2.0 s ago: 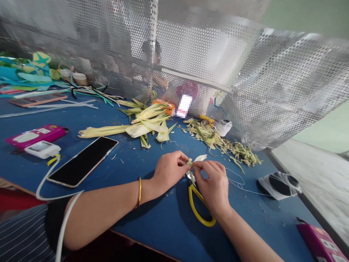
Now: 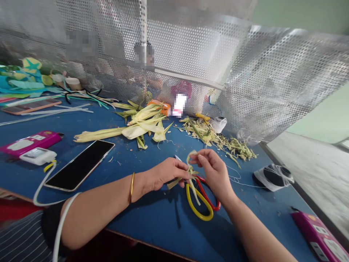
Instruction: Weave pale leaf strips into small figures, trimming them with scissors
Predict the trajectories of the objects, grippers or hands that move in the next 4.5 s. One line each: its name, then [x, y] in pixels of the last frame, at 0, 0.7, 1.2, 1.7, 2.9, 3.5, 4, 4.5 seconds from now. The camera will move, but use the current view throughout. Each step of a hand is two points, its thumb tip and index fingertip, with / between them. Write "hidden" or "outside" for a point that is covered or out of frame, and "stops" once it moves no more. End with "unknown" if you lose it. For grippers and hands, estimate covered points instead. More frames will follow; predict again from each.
pale woven leaf strip figure: [189, 172] [187, 161] [185, 159] [183, 156] [185, 158] [190, 170] [192, 173] [191, 176]
left hand: [195, 177]/[192, 181] [192, 165]/[190, 169] [190, 164]/[188, 166] [189, 160]/[187, 161] [188, 160]/[185, 164] [195, 174]/[188, 178] [199, 183]/[192, 188] [201, 185]/[190, 188]
right hand: [199, 155]/[198, 156] [202, 161]/[196, 158] [185, 177]/[182, 180] [189, 174]/[181, 167] [194, 161]/[193, 170] [193, 160]/[195, 165] [188, 165]/[191, 172] [191, 162]/[190, 166]

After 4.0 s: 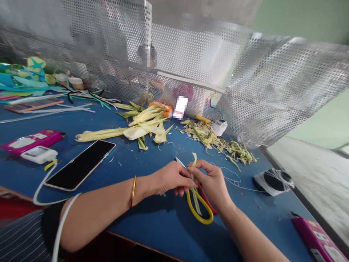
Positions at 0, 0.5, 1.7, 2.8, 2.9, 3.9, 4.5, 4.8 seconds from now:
pale woven leaf strip figure: [193, 175] [192, 179] [188, 162] [186, 160] [186, 160] [189, 172] [190, 176] [189, 176]
left hand: [200, 186]/[192, 190] [201, 188]/[190, 191] [191, 165]/[191, 167] [190, 162]/[187, 163] [193, 163]/[188, 164] [200, 171]/[187, 179] [198, 176]/[192, 183] [197, 181]/[191, 190]
right hand: [188, 167]/[191, 175] [191, 165]/[190, 168] [194, 171]/[188, 168] [191, 167]/[191, 173] [190, 168]/[190, 176] [192, 163]/[195, 173] [203, 157]/[204, 152] [187, 168]/[188, 175]

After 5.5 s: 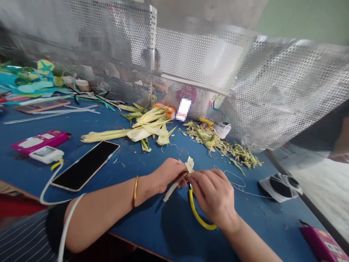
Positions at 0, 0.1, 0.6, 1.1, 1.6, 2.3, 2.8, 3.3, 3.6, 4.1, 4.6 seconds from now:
pale woven leaf strip figure: [189, 170] [190, 169] [189, 163] [193, 170] [191, 168] [183, 158] [194, 171] [193, 169] [191, 162] [192, 163] [194, 167]
left hand: [194, 169]/[192, 177] [194, 170]/[193, 175] [195, 166]/[194, 168] [197, 173]/[197, 176] [201, 173]/[196, 173] [190, 160]/[187, 161] [201, 176]/[199, 181] [197, 174]/[197, 173] [194, 165]/[194, 166] [193, 166]/[193, 166] [195, 170]/[197, 168]
right hand: [195, 177]/[191, 180] [193, 178]/[189, 179] [194, 176]/[187, 173] [199, 168]/[197, 173] [195, 166]/[197, 175] [198, 179]/[185, 166] [204, 166]/[199, 172] [200, 167]/[202, 176] [205, 165]/[204, 160] [204, 172]/[199, 162] [201, 166]/[197, 169]

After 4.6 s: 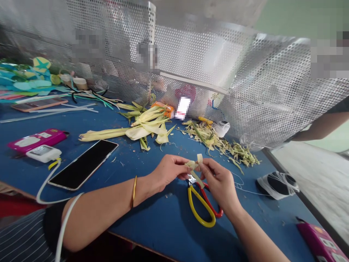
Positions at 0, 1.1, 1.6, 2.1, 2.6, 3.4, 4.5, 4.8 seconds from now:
pale woven leaf strip figure: [193, 165] [192, 165] [190, 164] [189, 162] [192, 167] [194, 170] [198, 189] [198, 187]
left hand: [193, 169]/[196, 167] [195, 167]/[193, 166] [190, 170]/[193, 167] [191, 167]/[193, 165] [192, 169]/[194, 169] [191, 171]/[195, 172] [207, 197]/[199, 201] [206, 191]/[199, 195]
right hand: [200, 165]/[195, 168] [199, 168]/[200, 177] [196, 168]/[195, 174] [195, 170]/[189, 166] [197, 168]/[195, 172] [198, 165]/[196, 166] [200, 164]/[201, 169] [202, 161]/[202, 168]

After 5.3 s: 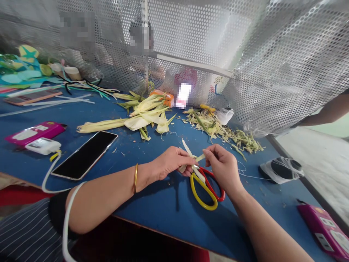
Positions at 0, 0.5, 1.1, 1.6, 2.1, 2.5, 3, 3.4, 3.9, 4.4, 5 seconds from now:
pale woven leaf strip figure: [195, 160] [190, 157] [192, 153] [190, 152] [188, 150] [187, 147] [195, 168] [195, 170] [192, 161] [191, 151] [191, 153]
left hand: [200, 163]/[194, 169] [198, 156]/[193, 161] [195, 159]/[193, 160] [195, 151]/[192, 154] [195, 152]/[191, 154] [189, 148]/[188, 151] [205, 167]/[196, 176] [205, 172]/[195, 179] [200, 161]/[195, 167] [194, 156]/[195, 155] [193, 157]/[193, 152]
right hand: [202, 150]/[205, 159] [193, 169]/[185, 166] [191, 166]/[187, 170] [189, 172]/[183, 171] [194, 157]/[196, 166] [198, 156]/[202, 167] [194, 157]/[193, 161] [195, 154]/[197, 160] [199, 153]/[201, 161] [192, 165]/[185, 163] [187, 171]/[182, 173]

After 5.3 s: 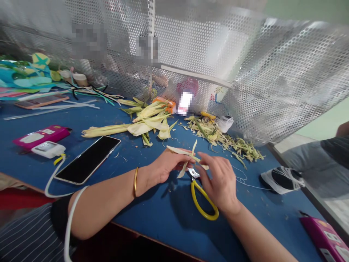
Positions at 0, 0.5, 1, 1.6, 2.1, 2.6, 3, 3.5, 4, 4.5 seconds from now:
pale woven leaf strip figure: [192, 155] [192, 158] [191, 157] [195, 168] [194, 178] [195, 176] [190, 163] [194, 160] [192, 159] [195, 164]
left hand: [193, 159]/[194, 156] [195, 159]/[196, 161] [194, 153]/[195, 158] [202, 169]/[196, 173] [203, 180]/[194, 185] [197, 175]/[191, 184] [192, 162]/[190, 170] [196, 162]/[197, 165] [199, 159]/[196, 162] [200, 163]/[200, 166]
right hand: [198, 166]/[194, 159] [195, 165]/[197, 176] [197, 158]/[196, 173] [203, 157]/[204, 165] [192, 167]/[191, 170] [204, 160]/[205, 167] [196, 172]/[192, 174] [199, 168]/[192, 167] [190, 174]/[182, 172] [200, 161]/[201, 169]

